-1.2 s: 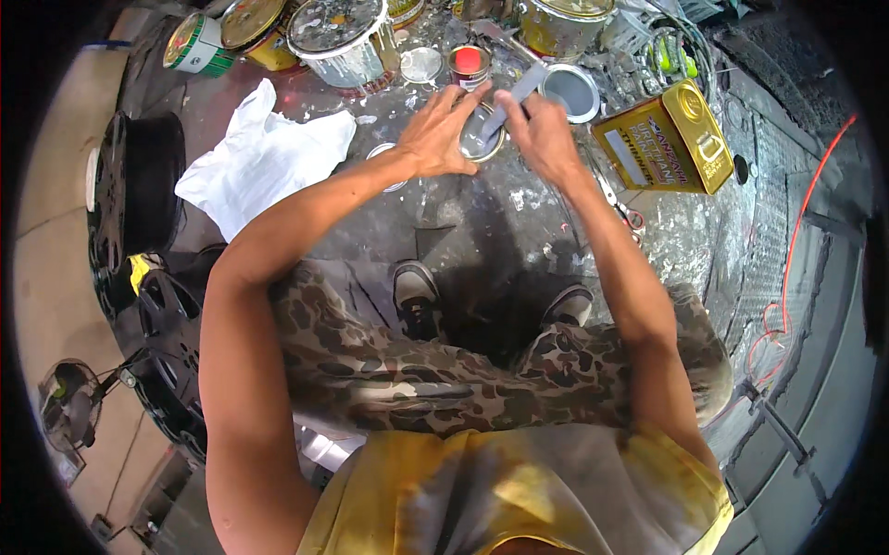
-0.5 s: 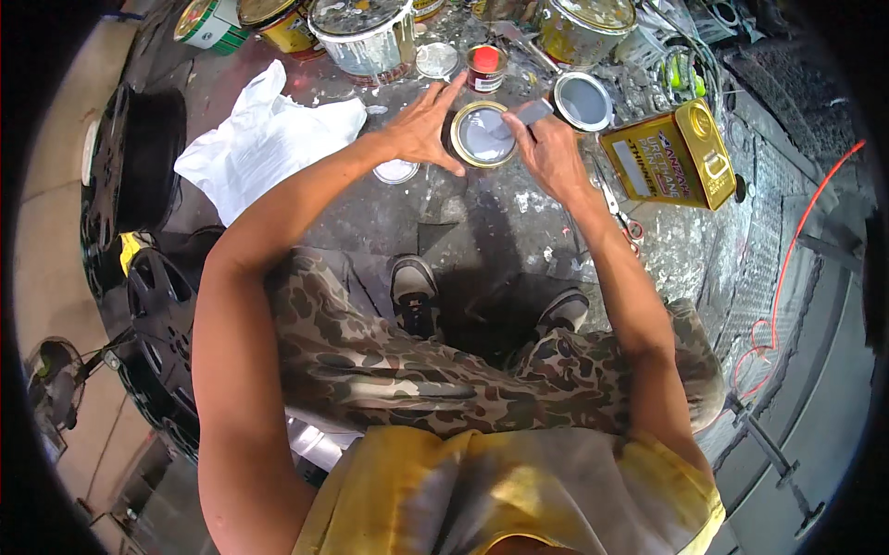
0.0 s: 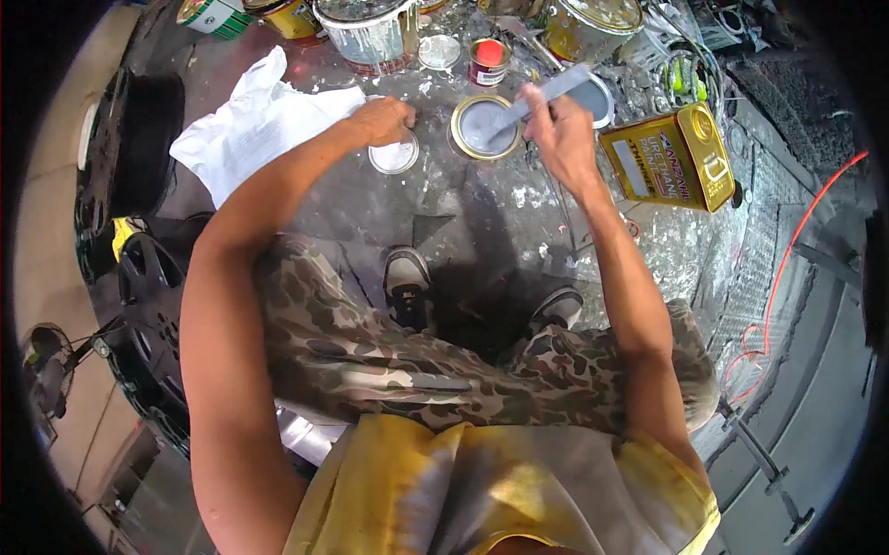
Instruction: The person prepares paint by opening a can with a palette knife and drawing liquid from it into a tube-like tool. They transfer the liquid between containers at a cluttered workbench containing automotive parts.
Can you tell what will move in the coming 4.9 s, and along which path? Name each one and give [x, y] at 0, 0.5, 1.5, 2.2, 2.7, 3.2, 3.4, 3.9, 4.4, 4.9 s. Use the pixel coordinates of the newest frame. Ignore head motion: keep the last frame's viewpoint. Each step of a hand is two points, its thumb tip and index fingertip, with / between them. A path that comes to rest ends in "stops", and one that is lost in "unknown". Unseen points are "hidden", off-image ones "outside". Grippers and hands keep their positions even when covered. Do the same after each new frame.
left hand: [399, 131]/[404, 123] [382, 125]/[378, 127] [386, 119]/[386, 121] [391, 115]/[391, 116] [385, 116]/[382, 119] [390, 114]/[391, 116] [387, 115]/[388, 118] [391, 110]/[390, 112] [394, 109]/[394, 109] [388, 114]/[386, 114]

